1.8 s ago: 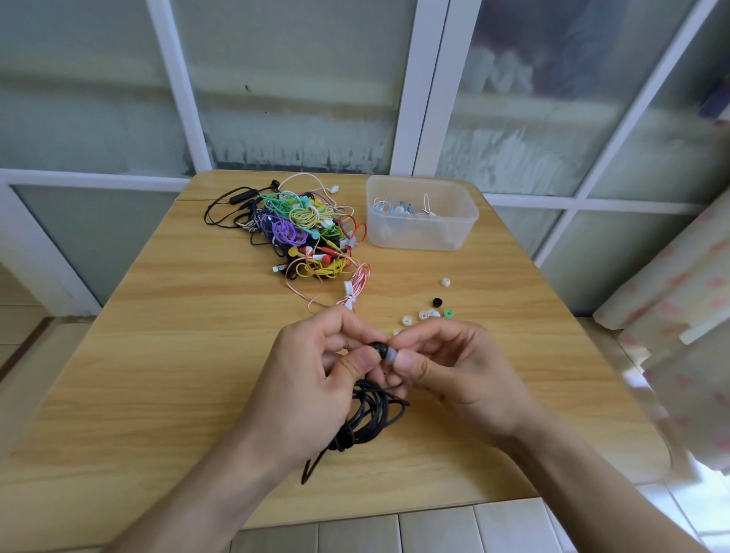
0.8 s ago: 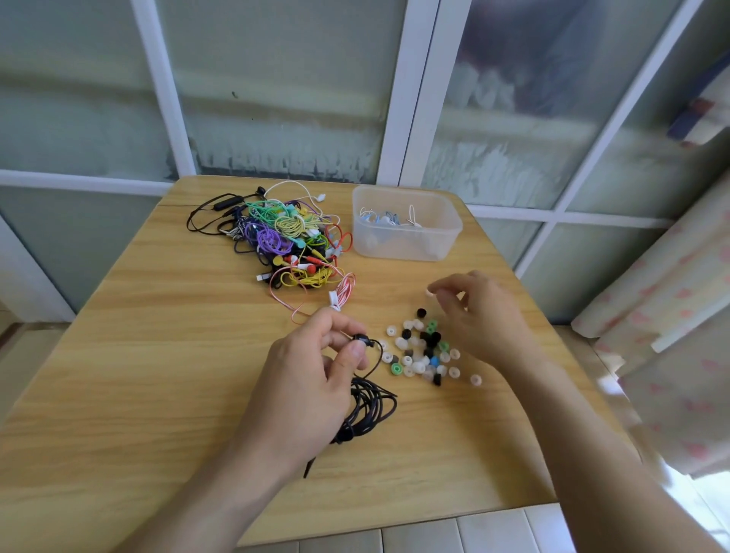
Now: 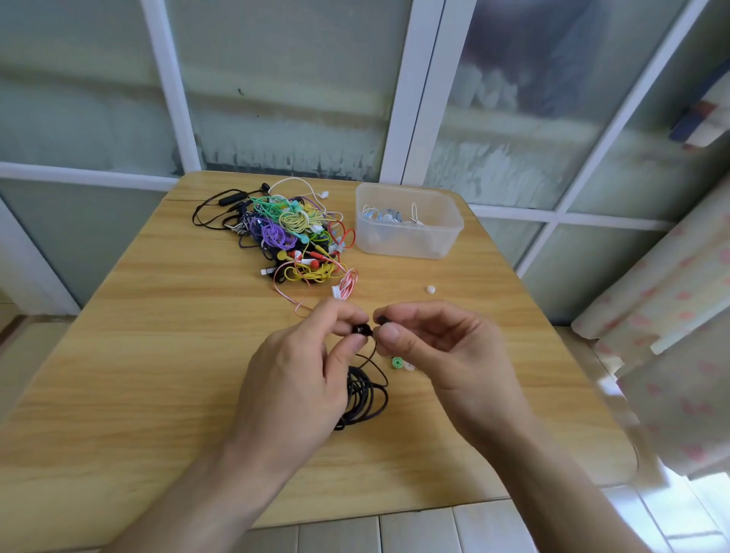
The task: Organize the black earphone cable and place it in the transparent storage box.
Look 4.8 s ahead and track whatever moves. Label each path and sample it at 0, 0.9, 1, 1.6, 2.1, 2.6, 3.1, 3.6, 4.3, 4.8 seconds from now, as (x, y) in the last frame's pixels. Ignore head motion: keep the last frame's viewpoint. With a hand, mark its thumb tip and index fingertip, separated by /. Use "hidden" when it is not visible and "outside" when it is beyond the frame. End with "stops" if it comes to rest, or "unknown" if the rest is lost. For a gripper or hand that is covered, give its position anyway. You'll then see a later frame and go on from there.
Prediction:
black earphones: (360, 395) (357, 396) (357, 397) (355, 406) (350, 413) (356, 418) (355, 408) (358, 407) (354, 420) (360, 410)
black ear tip: (382, 320) (373, 332) (374, 334) (373, 349) (367, 348) (365, 352) (363, 348) (368, 346) (361, 353) (374, 342)
left hand: (361, 337)/(365, 317) (356, 331)/(361, 321) (354, 333)/(360, 323) (350, 345)/(363, 340) (350, 346)/(362, 344) (348, 353)/(361, 353) (344, 347)/(354, 343) (350, 345)/(358, 342) (345, 356)/(350, 355) (361, 344)/(365, 337)
right hand: (388, 339)/(389, 321) (384, 341)/(376, 322) (383, 344)/(373, 326) (381, 354)/(370, 344) (375, 354)/(360, 347) (371, 358)/(362, 353) (373, 353)/(369, 345) (370, 357)/(371, 345) (362, 363)/(361, 347) (382, 350)/(380, 322)

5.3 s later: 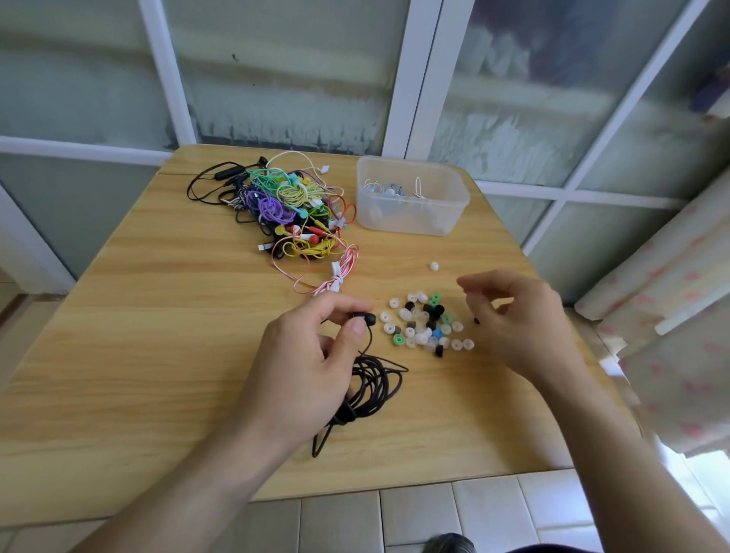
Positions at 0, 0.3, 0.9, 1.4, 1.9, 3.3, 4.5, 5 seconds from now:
black earphones: (368, 385) (372, 389) (361, 377) (326, 340) (332, 357) (331, 383) (334, 378) (334, 387)
black ear tip: (438, 310) (439, 311) (428, 295) hidden hidden (365, 329) (377, 307) (375, 311)
left hand: (357, 321)/(374, 308) (369, 328)/(372, 317) (348, 313)/(362, 301) (316, 260)/(354, 289) (346, 301)/(342, 286) (343, 330)/(360, 265) (348, 314)/(346, 284) (366, 329)/(356, 314)
right hand: (473, 289)/(457, 279) (444, 300)/(444, 304) (437, 290)/(433, 296) (379, 361)/(372, 333) (356, 355)/(347, 367) (362, 325)/(340, 311) (384, 317)/(378, 300) (385, 321)/(379, 305)

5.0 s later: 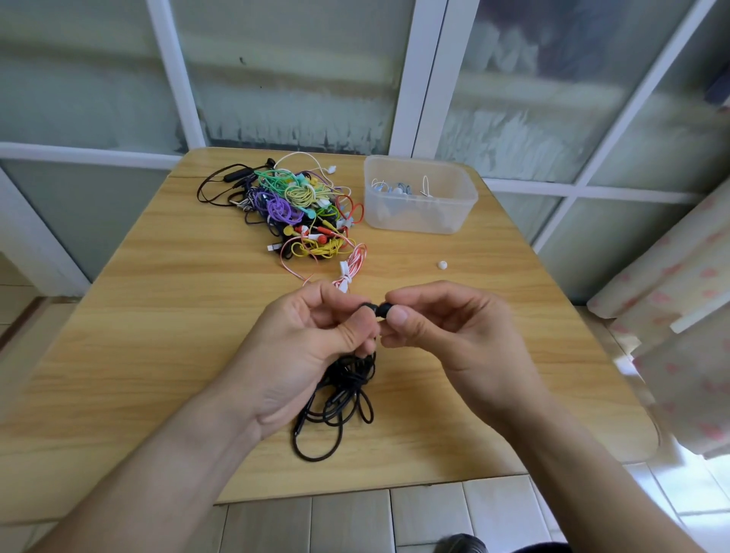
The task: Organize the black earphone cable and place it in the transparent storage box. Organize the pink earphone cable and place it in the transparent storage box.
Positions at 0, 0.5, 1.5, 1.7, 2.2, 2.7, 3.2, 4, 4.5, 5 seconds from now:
black earphones: (343, 385) (341, 398) (350, 392) (348, 391) (349, 398) (348, 381) (348, 312) (436, 57) (384, 176) (376, 185)
black ear tip: (384, 309) (391, 331) (381, 317) (387, 316) (382, 325) hidden hidden hidden hidden hidden
left hand: (376, 328)/(364, 313) (379, 345)/(369, 325) (376, 328)/(359, 315) (385, 326)/(365, 309) (377, 340)/(365, 329) (375, 416)/(349, 360) (363, 318)/(366, 293) (311, 249)/(311, 232) (341, 275)/(335, 242) (336, 270)/(325, 242)
right hand: (394, 320)/(388, 303) (400, 345)/(394, 327) (391, 328)/(384, 307) (396, 331)/(391, 311) (388, 335)/(384, 314) (371, 355)/(369, 353) (345, 335)/(371, 293) (430, 51)/(459, 73) (379, 182)/(414, 179) (372, 183)/(390, 184)

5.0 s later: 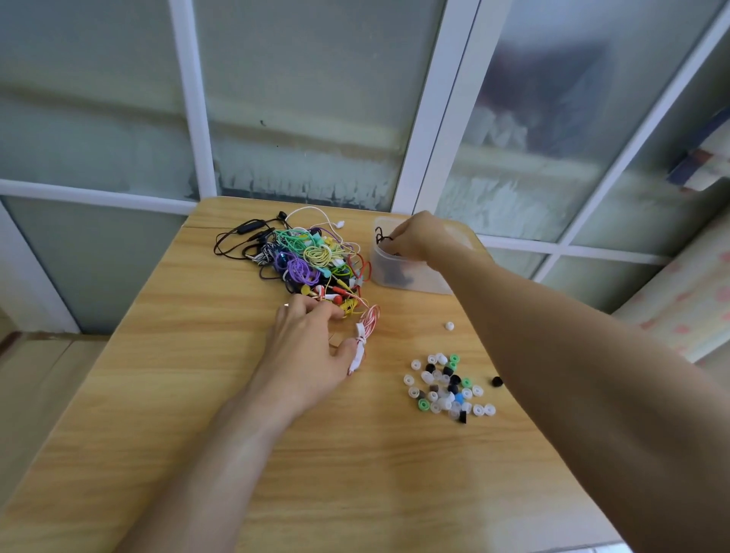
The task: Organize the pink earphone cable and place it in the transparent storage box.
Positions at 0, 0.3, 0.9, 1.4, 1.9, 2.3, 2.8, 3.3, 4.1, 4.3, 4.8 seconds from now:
pink earphones: (363, 334) (360, 340) (365, 319) (374, 352) (341, 439) (340, 526) (328, 520) stops
left hand: (355, 335)/(343, 305) (376, 366)/(350, 313) (351, 321)/(358, 300) (328, 319)/(352, 338) (353, 414)/(352, 394) (440, 451)/(423, 395) (397, 412)/(407, 404) (398, 394)/(402, 392) (404, 393)/(403, 388) (403, 394)/(404, 390) (403, 403)/(400, 401)
right hand: (384, 246)/(399, 245) (406, 229)/(388, 223) (395, 312)/(401, 281) (361, 408)/(361, 396) (429, 383)/(412, 387) (415, 389)/(406, 423) (414, 402)/(409, 393) (425, 420)/(406, 395) (503, 368)/(495, 358) (498, 378)/(491, 367) (487, 379)/(481, 372)

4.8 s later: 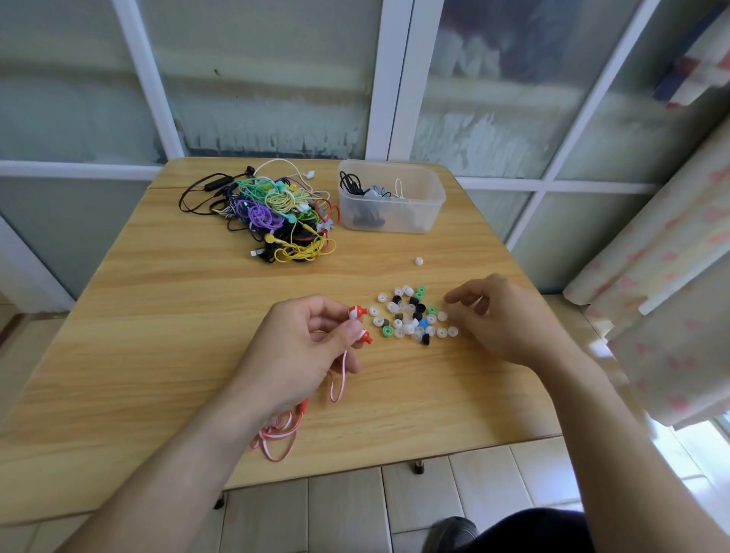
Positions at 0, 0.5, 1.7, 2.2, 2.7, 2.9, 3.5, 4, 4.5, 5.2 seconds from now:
pink earphones: (283, 422) (283, 425) (279, 431) (280, 437) (271, 354) (270, 353) (268, 442) (278, 420) (278, 418) (299, 419)
white ear tip: hidden hidden (373, 332) (376, 344) (377, 344) (377, 342) (369, 312) (369, 320) (372, 321) (370, 337)
left hand: (359, 326)/(357, 324) (364, 325)/(363, 325) (363, 337)/(357, 348) (363, 348)/(361, 359) (365, 352)/(363, 360) (367, 348)/(365, 354) (357, 311)/(364, 324) (359, 322)/(355, 335) (355, 322)/(353, 335) (364, 339)/(362, 358)
right hand: (450, 304)/(445, 299) (423, 287)/(425, 278) (378, 339)/(368, 324) (379, 359)/(374, 338) (379, 355)/(375, 341) (380, 354)/(379, 338) (372, 319)/(368, 307) (374, 330)/(368, 316) (377, 329)/(368, 312) (372, 341)/(362, 331)

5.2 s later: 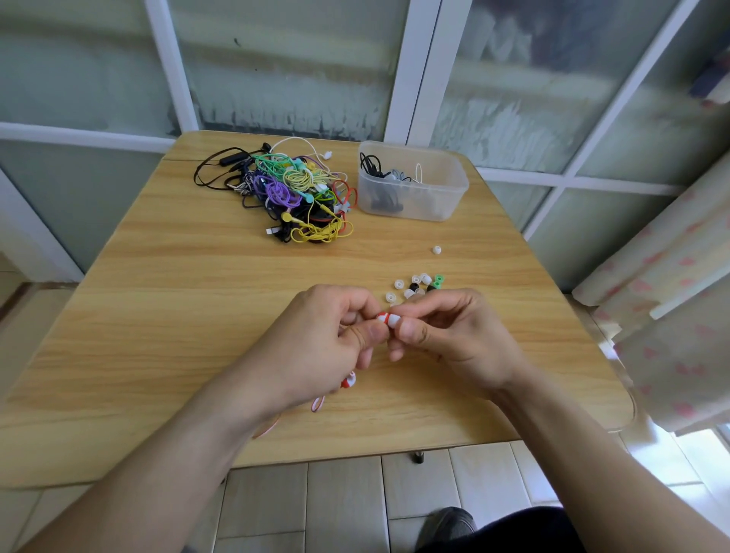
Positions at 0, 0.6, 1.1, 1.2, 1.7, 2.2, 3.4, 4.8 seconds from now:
pink earphones: (315, 401) (313, 397) (318, 404) (318, 406) (311, 394) (323, 393) (382, 316) (333, 374)
white ear tip: (394, 322) (400, 329) (394, 329) (391, 328) (389, 316) (387, 304) (394, 310) (369, 271)
left hand: (385, 324)/(383, 344) (392, 331)/(387, 351) (384, 330)/(382, 352) (381, 329)/(378, 349) (376, 313)/(375, 338) (378, 309)/(377, 328) (385, 320)/(380, 322) (367, 276)/(365, 296)
right hand: (396, 326)/(385, 315) (404, 334)/(390, 319) (394, 337)/(384, 325) (392, 340)/(387, 326) (382, 312)/(375, 299) (389, 311)/(387, 301) (400, 322)/(390, 307) (393, 299)/(388, 280)

